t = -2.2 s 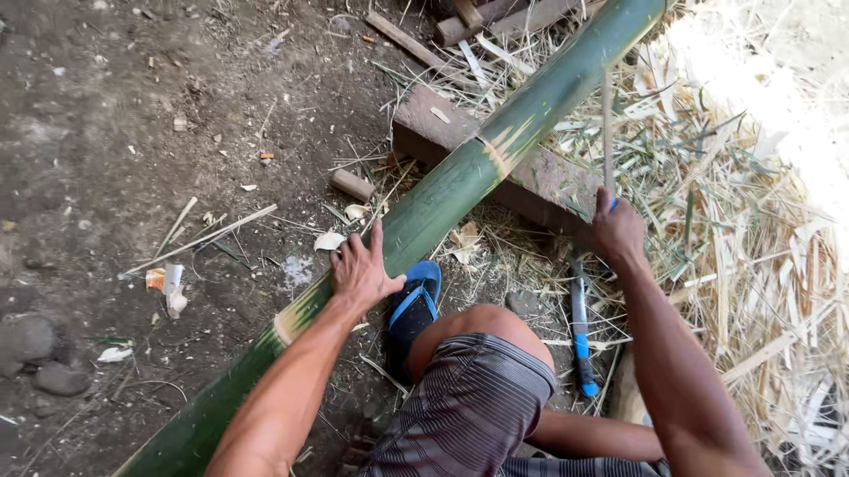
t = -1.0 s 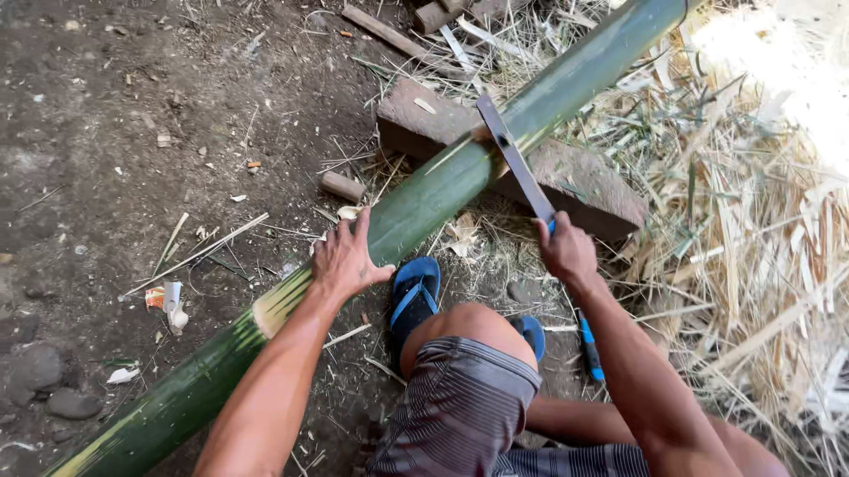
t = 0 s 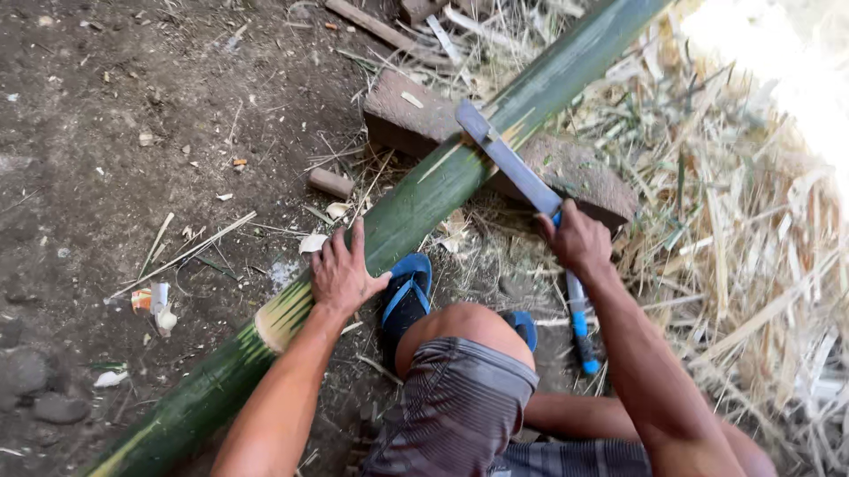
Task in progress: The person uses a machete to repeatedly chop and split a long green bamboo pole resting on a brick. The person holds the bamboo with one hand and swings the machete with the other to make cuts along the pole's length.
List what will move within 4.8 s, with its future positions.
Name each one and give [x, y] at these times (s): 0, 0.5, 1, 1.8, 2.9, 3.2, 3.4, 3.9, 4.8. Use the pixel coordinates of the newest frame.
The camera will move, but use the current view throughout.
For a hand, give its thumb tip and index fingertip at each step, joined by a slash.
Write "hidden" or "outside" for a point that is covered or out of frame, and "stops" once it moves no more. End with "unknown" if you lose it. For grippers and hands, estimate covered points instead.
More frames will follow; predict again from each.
long green bamboo pole: [418, 203] [416, 210] [418, 207] [421, 204] [474, 195] [470, 206] [456, 212] [451, 212] [422, 222]
machete with blue handle: [520, 172] [546, 160] [479, 217] [558, 105] [519, 115] [527, 120] [539, 125] [526, 134] [491, 141]
left hand: [388, 278]/[357, 214] [392, 279]/[359, 217] [395, 274]/[363, 218] [401, 275]/[372, 228] [485, 162]/[489, 171] [491, 178]/[488, 158] [468, 212]/[457, 169] [389, 230]/[377, 231] [379, 212]/[370, 242]
right hand: [526, 225]/[555, 228] [558, 199]/[573, 212] [539, 225]/[556, 214] [555, 174]/[583, 173] [519, 169]/[546, 176] [521, 185]/[552, 186] [524, 187]/[549, 202] [507, 192]/[538, 204] [475, 206]/[501, 214]

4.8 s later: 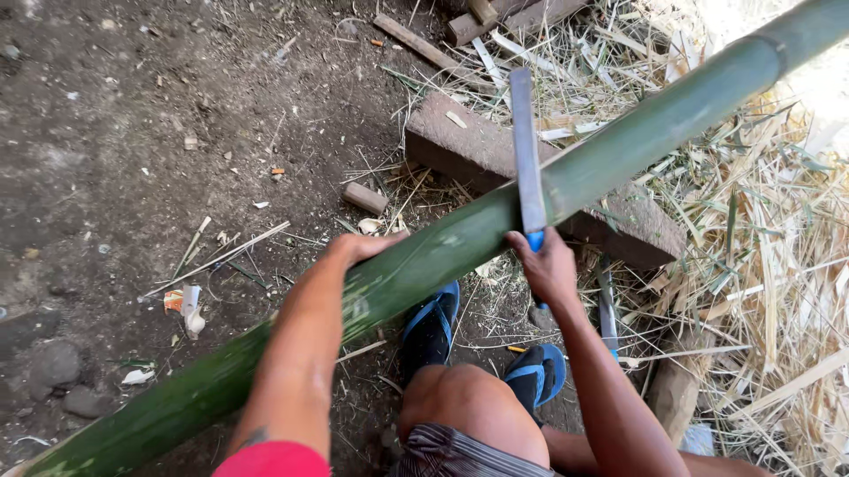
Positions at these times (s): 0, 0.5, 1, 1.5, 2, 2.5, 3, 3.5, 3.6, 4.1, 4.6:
long green bamboo pole: [451, 245] [430, 256] [395, 278] [413, 243] [410, 240] [407, 242] [410, 236] stops
machete with blue handle: [528, 170] [524, 179] [497, 190] [618, 131] [494, 168] [557, 150] [587, 143] [491, 176] [543, 158] [581, 142] [524, 162]
left hand: [408, 231]/[397, 258] [384, 247]/[367, 264] [376, 254]/[368, 277] [380, 315]/[346, 240] [372, 305]/[346, 238] [370, 305]/[339, 240] [371, 304]/[343, 240] [374, 301]/[342, 237] stops
right hand: [508, 235]/[533, 243] [499, 247]/[511, 240] [486, 257]/[505, 257] [579, 192]/[576, 194] [520, 212]/[521, 222] [545, 194]/[543, 203] [544, 194]/[542, 200] [511, 216]/[512, 224] [531, 203]/[530, 215] [554, 194]/[553, 204] [518, 209]/[519, 218]

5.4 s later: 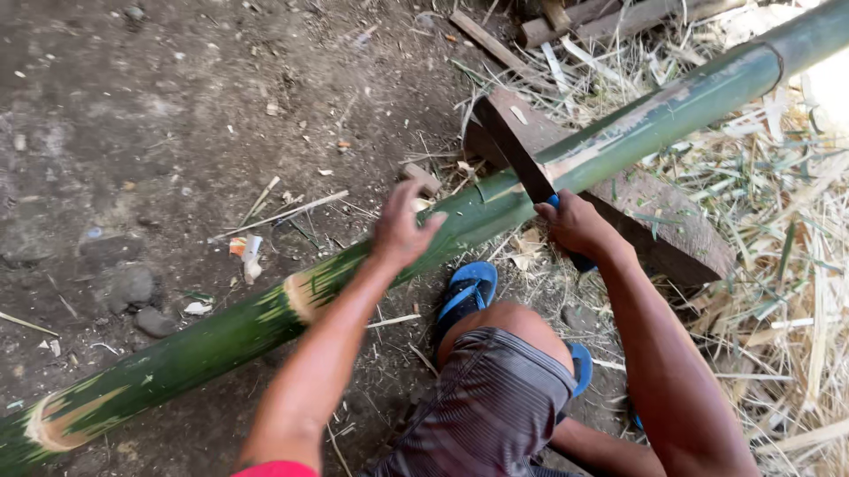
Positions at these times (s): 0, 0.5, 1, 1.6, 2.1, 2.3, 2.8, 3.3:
long green bamboo pole: [444, 232] [416, 245] [423, 241] [454, 229] [456, 220] [460, 222] stops
machete with blue handle: [528, 170] [525, 171] [530, 178] [526, 173] [512, 195] [513, 213] [562, 210] [648, 178]
left hand: [444, 213]/[420, 178] [487, 194]/[482, 180] [474, 191]/[466, 186] [471, 201]/[468, 198] [439, 249]/[425, 201] [437, 259]/[426, 198] stops
right hand: [538, 206]/[555, 213] [537, 216]/[557, 218] [538, 228]/[559, 226] [532, 225]/[552, 226] [556, 248]/[565, 242] [544, 268]/[565, 270] [577, 257]/[598, 272] [628, 227]/[632, 249]

